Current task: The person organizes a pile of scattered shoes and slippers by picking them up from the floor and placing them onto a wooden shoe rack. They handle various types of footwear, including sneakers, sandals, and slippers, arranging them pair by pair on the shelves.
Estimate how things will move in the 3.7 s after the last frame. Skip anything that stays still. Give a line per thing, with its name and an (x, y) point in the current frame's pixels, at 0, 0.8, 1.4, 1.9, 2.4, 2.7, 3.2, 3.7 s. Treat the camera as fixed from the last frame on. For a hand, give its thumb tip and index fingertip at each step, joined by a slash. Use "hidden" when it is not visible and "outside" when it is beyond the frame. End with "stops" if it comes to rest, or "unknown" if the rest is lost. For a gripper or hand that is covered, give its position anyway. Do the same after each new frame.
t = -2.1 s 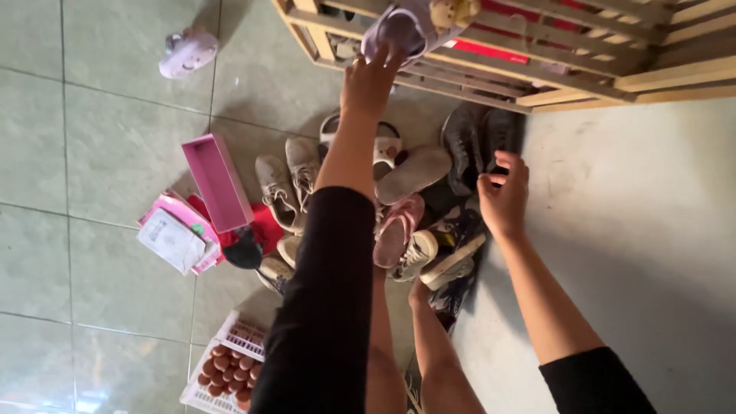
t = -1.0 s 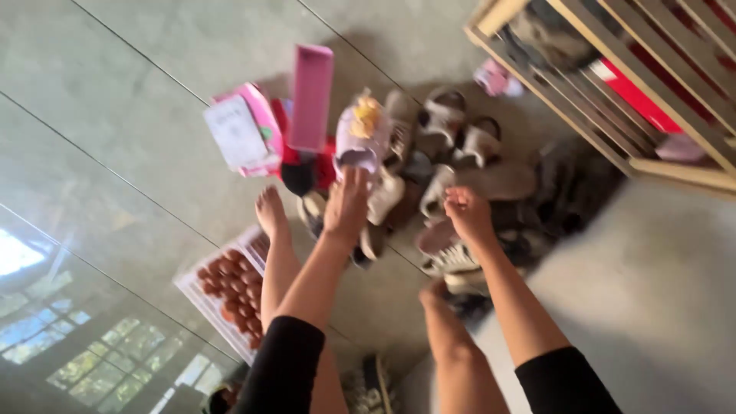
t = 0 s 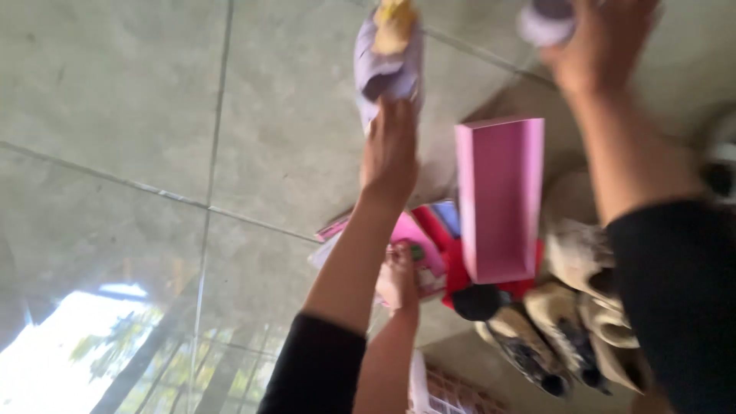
lilac clog with yellow charm: (389, 63) outside hidden hidden hidden hidden hidden hidden
lilac clog with yellow charm: (640, 67) outside hidden hidden hidden hidden hidden hidden
white lace-up sneaker: (578, 255) (578, 255) (578, 255) (578, 255) (578, 255) (578, 255) (524, 240) (654, 311)
white lace-up sneaker: (719, 313) (719, 313) (719, 313) (719, 313) (719, 313) (719, 313) (621, 238) outside
left hand: (400, 142)/(406, 104) outside unknown

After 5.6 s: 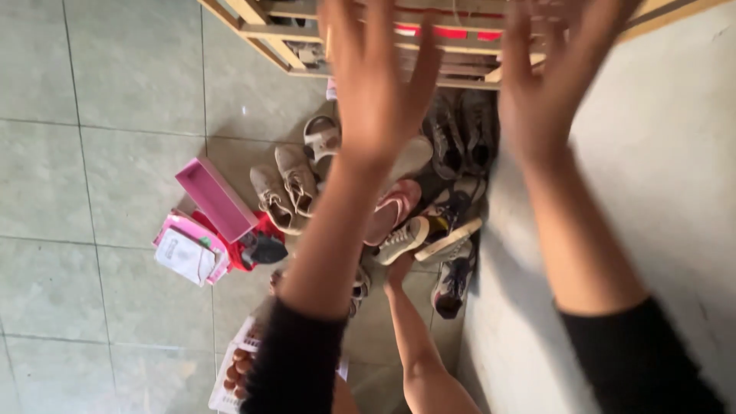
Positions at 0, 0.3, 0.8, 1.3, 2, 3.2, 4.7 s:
pink checked slipper: (412, 158) (412, 158) (412, 158) (412, 158) (412, 158) (377, 186) (368, 181)
pink checked slipper: (392, 210) (392, 210) (392, 210) (392, 210) (392, 210) (385, 227) (399, 157)
left hand: (425, 27)/outside (377, 225)/(362, 197) (379, 290)/(380, 276) (362, 293)/(362, 277) (377, 255)/(374, 246) (378, 214)/(369, 207) (386, 203)/(380, 191)
right hand: (508, 14)/outside (478, 225)/(496, 203) (453, 267)/(464, 249) (422, 268)/(429, 251) (400, 241)/(404, 226) (392, 212)/(395, 191) (401, 177)/(399, 168)

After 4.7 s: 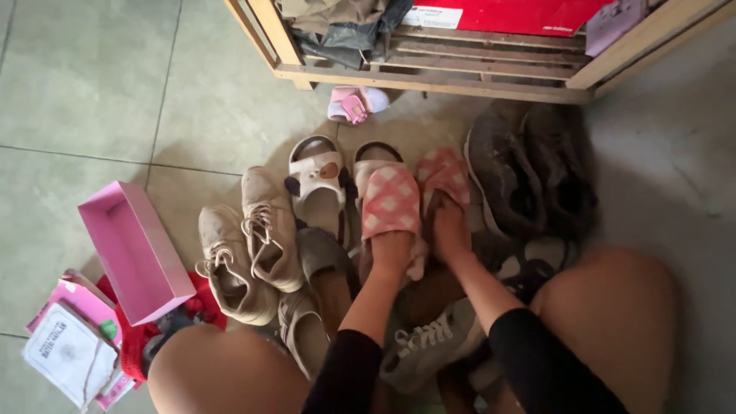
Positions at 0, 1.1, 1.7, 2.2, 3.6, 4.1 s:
pink checked slipper: (391, 216) (438, 146) outside (496, 183) stops
pink checked slipper: (444, 190) (611, 137) outside outside (448, 188) (448, 188)
white slide sandal: (317, 184) (317, 184) (317, 184) (317, 184) (317, 184) (282, 168)
white slide sandal: (376, 163) (376, 163) (376, 163) (376, 163) (376, 163) (340, 160)
left hand: (417, 254)/(409, 233) (494, 169)/(490, 120) outside outside (422, 210)/(410, 207) (316, 205)/(305, 196)
right hand: (443, 219)/(441, 206) (551, 155)/(593, 132) outside outside (494, 215)/(523, 203) (337, 179)/(356, 171)

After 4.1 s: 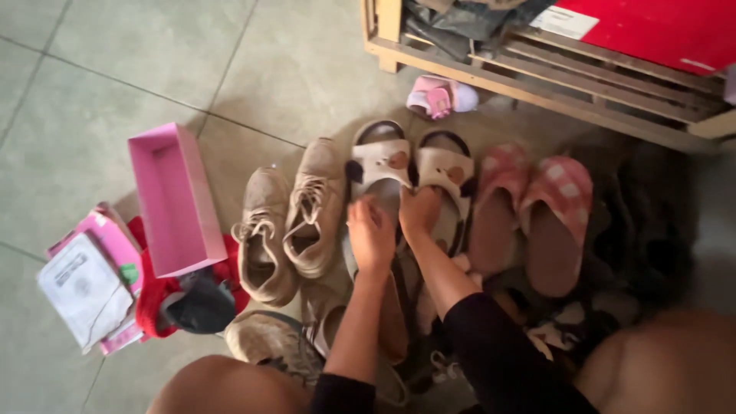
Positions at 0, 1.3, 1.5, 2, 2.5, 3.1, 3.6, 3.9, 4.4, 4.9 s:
white slide sandal: (379, 178) outside outside outside outside outside outside outside outside outside
white slide sandal: (443, 184) outside outside outside outside outside outside outside outside outside
left hand: (379, 212)/(370, 199) outside outside outside (647, 135)/(657, 75) (601, 181)/(653, 170) (696, 81)/(679, 54) outside outside outside
right hand: (401, 185)/(422, 182) outside outside outside outside outside outside outside outside outside

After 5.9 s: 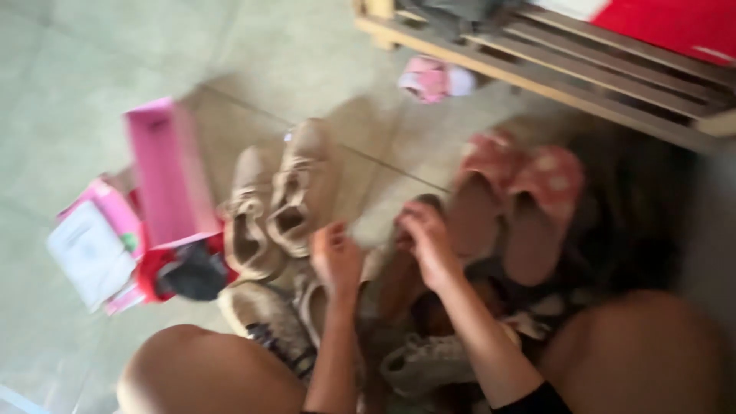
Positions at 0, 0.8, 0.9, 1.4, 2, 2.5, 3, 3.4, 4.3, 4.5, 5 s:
beige lace-up sneaker: (251, 215) (417, 153) (532, 109) outside outside outside stops
beige lace-up sneaker: (302, 187) (507, 139) (645, 87) outside outside outside stops
grey flat shoe: (405, 262) (405, 262) (405, 262) (405, 262) (405, 262) (405, 262) (405, 262) (418, 242) (375, 157) stops
grey flat shoe: (446, 308) (446, 308) (446, 308) (446, 308) (446, 308) (446, 308) (446, 308) (480, 281) (451, 204) (357, 133) (359, 150)
beige ballet flat: (313, 305) (313, 305) (313, 305) (313, 305) (313, 305) (313, 305) (313, 305) (313, 305) (313, 305) (306, 299) (234, 225)
left hand: (340, 232)/(339, 223) (422, 228)/(406, 223) (524, 192)/(497, 178) outside outside (657, 39)/outside (403, 257)/(380, 208) (410, 270)/(403, 238) (398, 282)/(390, 257) (404, 359)/(401, 336) (358, 281)/(359, 262)
right hand: (405, 216)/(403, 206) (492, 227)/(543, 215) (604, 199)/(680, 184) outside outside (712, 36)/outside (524, 234)/(549, 206) (445, 302)/(458, 282) (398, 279)/(391, 251) (339, 221)/(315, 201) (395, 206)/(374, 174)

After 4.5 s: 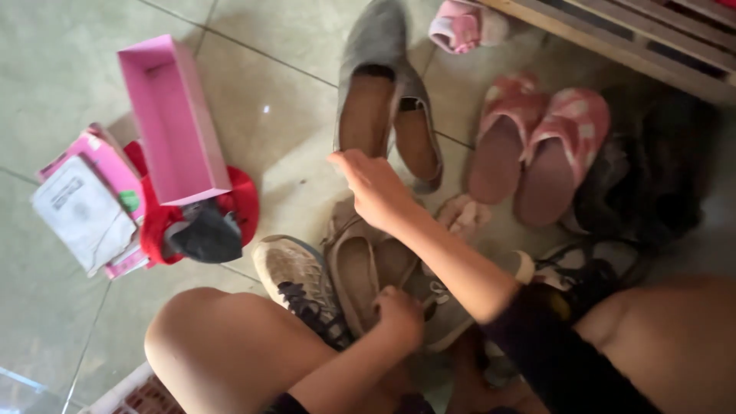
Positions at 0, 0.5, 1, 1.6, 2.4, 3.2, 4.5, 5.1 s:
grey flat shoe: (416, 132) (416, 132) (416, 132) (416, 132) (416, 132) (416, 132) outside hidden
grey flat shoe: (370, 86) (364, 107) (364, 107) (364, 107) (364, 107) (364, 107) outside outside
beige ballet flat: (354, 270) (318, 181) (308, 173) (324, 184) hidden hidden hidden hidden
beige ballet flat: (398, 262) (398, 262) (388, 253) (440, 249) hidden hidden hidden hidden
left hand: (412, 329)/(406, 306) (362, 250)/(363, 230) (346, 234)/(340, 214) (353, 241)/(360, 215) unknown
right hand: (359, 184)/(333, 159) (411, 171)/(392, 133) (357, 336)/(354, 308) (441, 296)/(438, 262) unknown

